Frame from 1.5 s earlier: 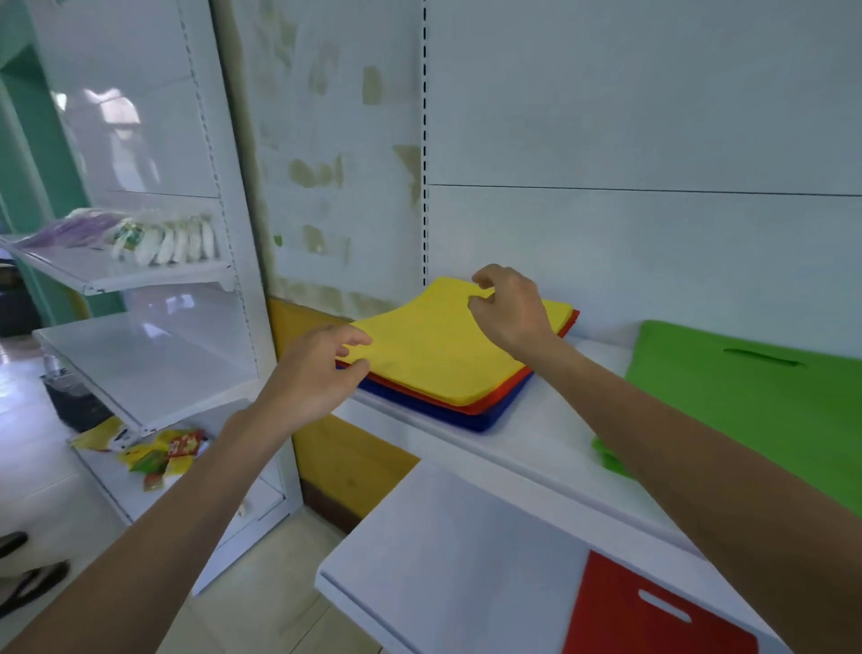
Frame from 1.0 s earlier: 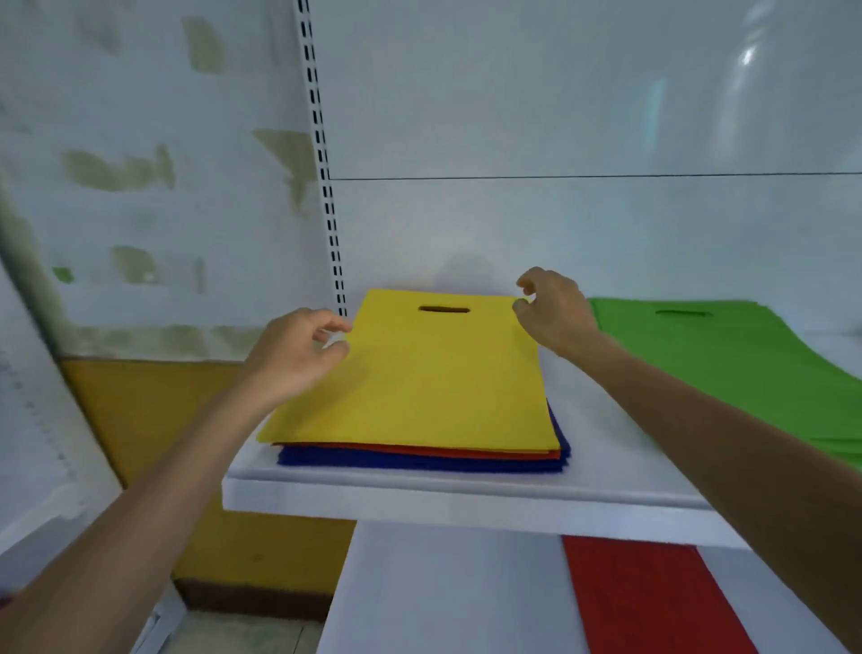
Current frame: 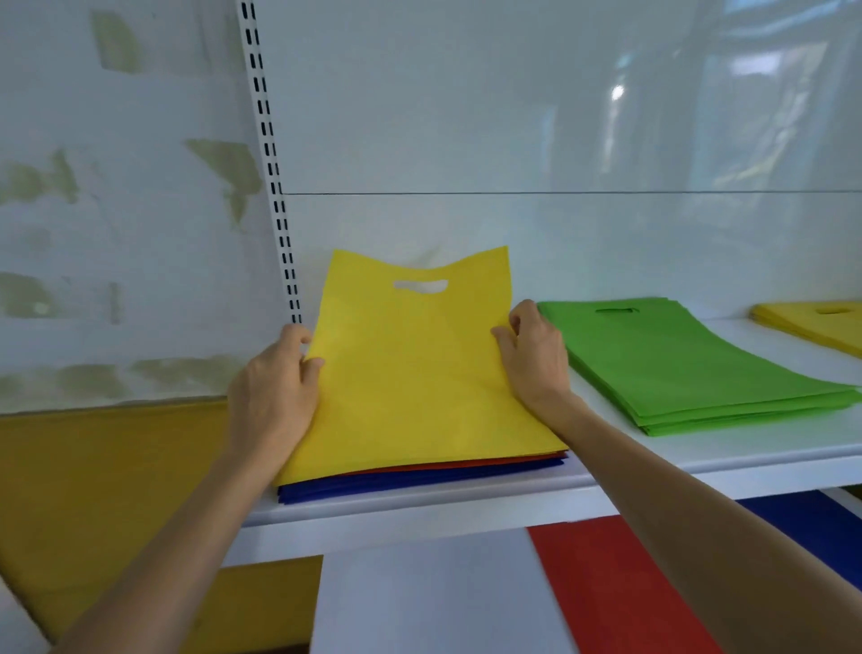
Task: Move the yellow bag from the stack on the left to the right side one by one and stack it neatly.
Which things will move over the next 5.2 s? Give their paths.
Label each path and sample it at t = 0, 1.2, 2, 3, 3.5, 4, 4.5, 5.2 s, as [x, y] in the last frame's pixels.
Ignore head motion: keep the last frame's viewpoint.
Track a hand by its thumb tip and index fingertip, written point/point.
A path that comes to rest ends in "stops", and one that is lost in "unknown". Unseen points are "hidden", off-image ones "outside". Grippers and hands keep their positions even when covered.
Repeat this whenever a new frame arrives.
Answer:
yellow bag: [420, 367] outside outside outside stops
left hand: [317, 352]/[305, 341] outside outside outside [803, 571]/[755, 519] [466, 453]/[460, 422] [325, 373]/[326, 357] [309, 361]/[293, 365]
right hand: [499, 324]/[512, 321] outside outside outside/[843, 303] [742, 409]/[690, 372] [499, 323]/[466, 302] [490, 295]/[476, 286] [495, 335]/[504, 336]

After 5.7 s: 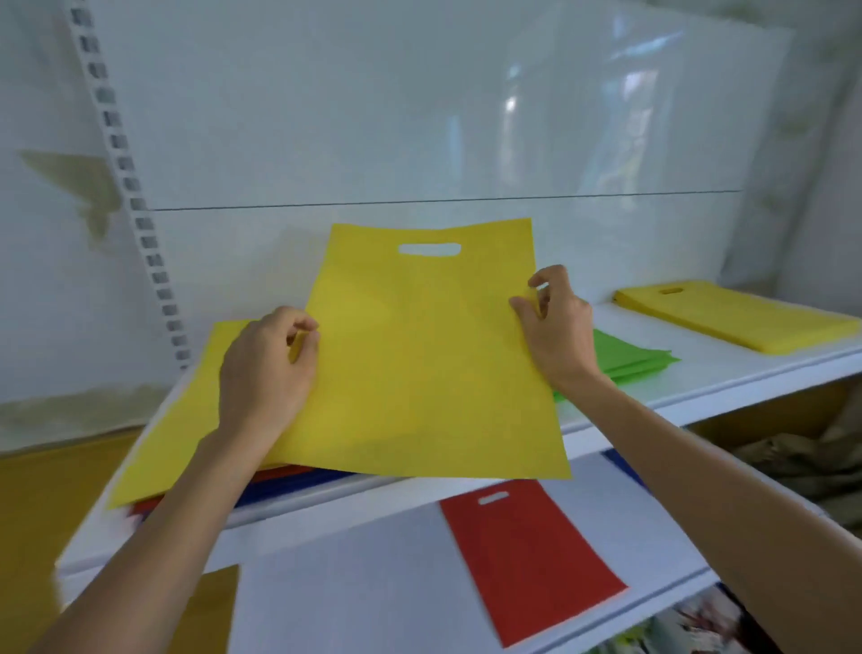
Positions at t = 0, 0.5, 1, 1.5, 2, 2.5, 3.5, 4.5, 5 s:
yellow bag: [424, 353] outside outside [767, 320] [657, 329] [641, 308] stops
yellow bag: [195, 411] [195, 411] [195, 411] [195, 411] [195, 411] [195, 411] [195, 411] [304, 393] [319, 385]
left hand: [312, 328]/[312, 324] [811, 393]/[800, 361] outside [754, 305]/[738, 289] [703, 322]/[683, 316] [704, 306]/[686, 302] [420, 494]/[413, 461] [190, 401]/[174, 400] [167, 388]/[167, 389]
right hand: [519, 296]/[531, 284] outside outside outside [751, 305]/[743, 305] [756, 279]/[738, 269] [459, 355]/[424, 328] [382, 348]/[391, 355] [372, 339]/[380, 338]

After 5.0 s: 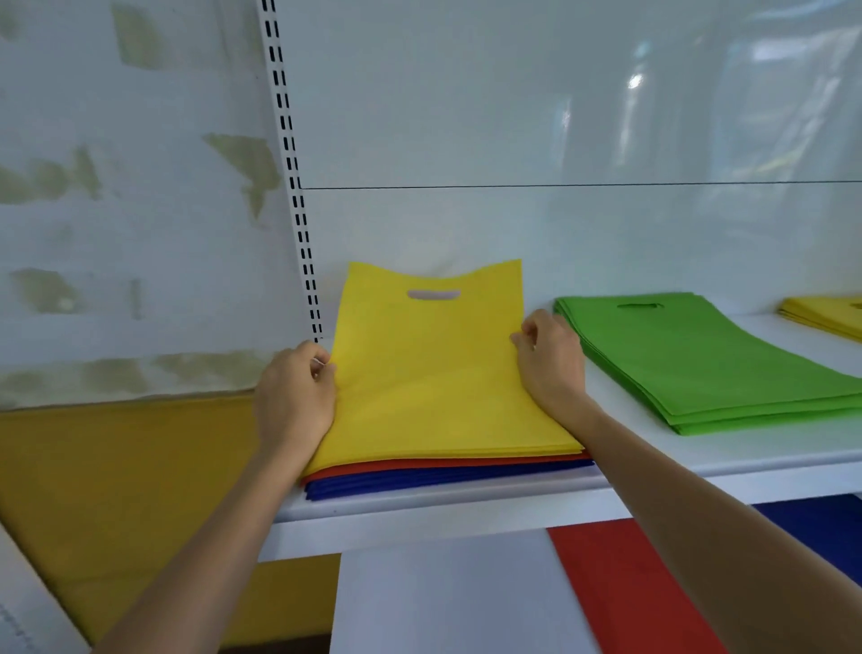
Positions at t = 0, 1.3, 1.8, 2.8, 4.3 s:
yellow bag: [431, 369] outside outside [765, 355] hidden
left hand: [326, 358]/[326, 359] outside outside outside [535, 447]/[516, 418]
right hand: [517, 330]/[524, 330] outside outside outside [569, 315]/[538, 289]

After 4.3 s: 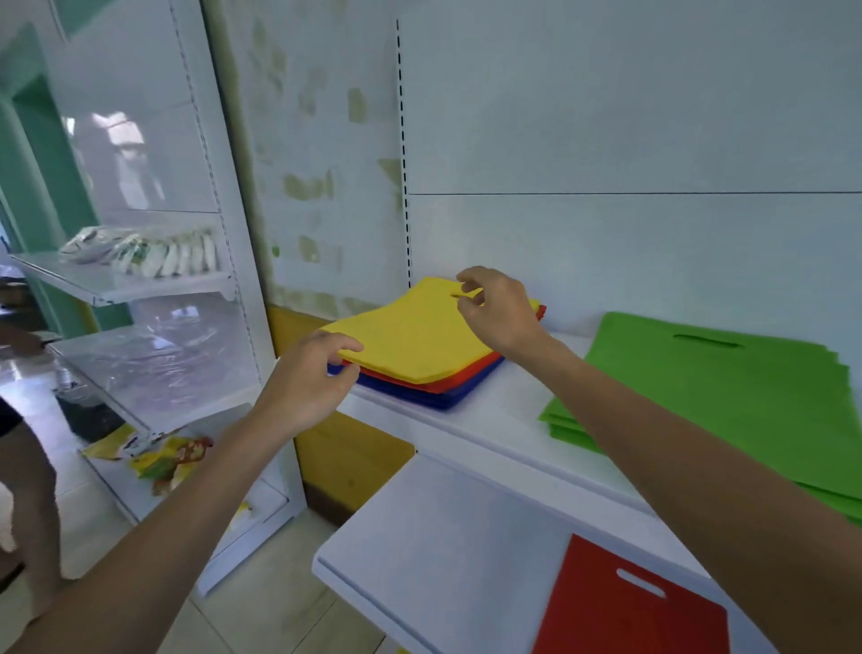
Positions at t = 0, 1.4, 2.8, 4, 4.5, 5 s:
yellow bag: [418, 332] [443, 338] hidden outside outside outside
left hand: [355, 358]/[365, 343] [362, 312]/[361, 299] unknown
right hand: [464, 297]/[457, 275] [497, 334]/[503, 339] unknown

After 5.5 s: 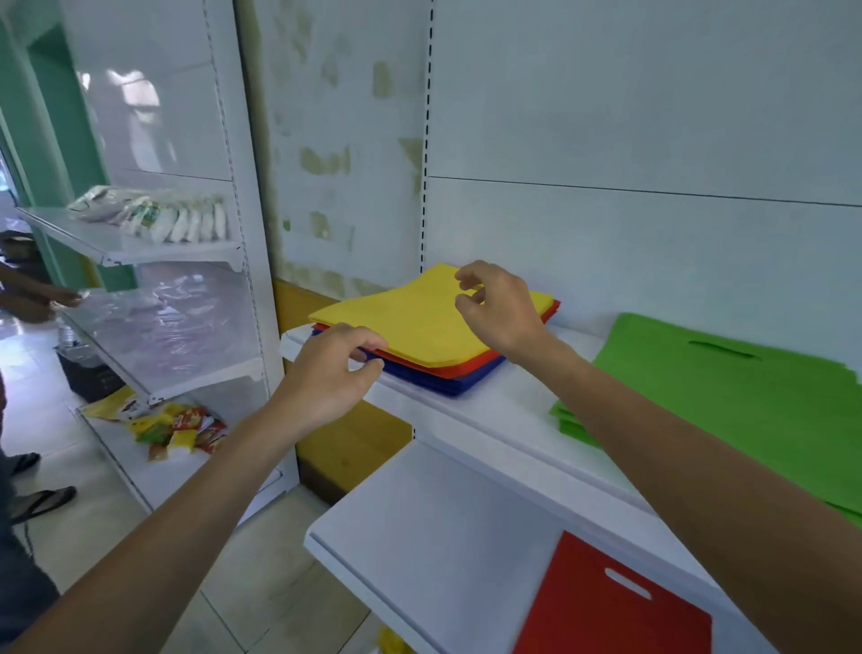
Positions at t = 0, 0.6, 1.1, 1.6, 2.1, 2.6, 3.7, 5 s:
yellow bag: [420, 320] [420, 320] [432, 324] [433, 315] [542, 334] hidden outside outside
left hand: [379, 355]/[391, 342] [370, 282]/[379, 278] [367, 296]/[370, 299] [363, 283]/[359, 285] [450, 276]/[469, 260] outside outside [501, 456]/[505, 417]
right hand: [462, 294]/[456, 274] [488, 264]/[488, 253] [502, 321]/[522, 323] [506, 314]/[515, 320] [694, 323]/[704, 303] unknown

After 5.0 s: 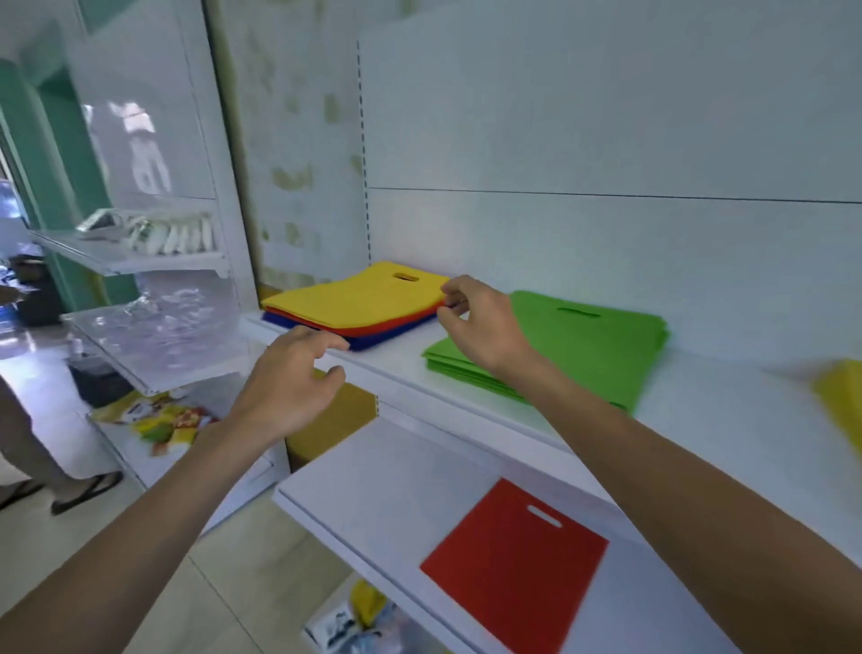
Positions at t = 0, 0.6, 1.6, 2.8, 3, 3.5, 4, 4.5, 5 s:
yellow bag: [364, 297] [364, 297] [397, 318] [691, 421] outside outside outside outside outside
left hand: [338, 361]/[348, 341] [298, 308]/[309, 300] [322, 286]/[322, 285] [511, 324]/[529, 320] [656, 440]/[689, 425] outside outside outside [438, 362]/[446, 340]
right hand: [443, 308]/[442, 290] [382, 263]/[384, 253] [412, 303]/[411, 316] [801, 414]/[840, 378] outside unknown

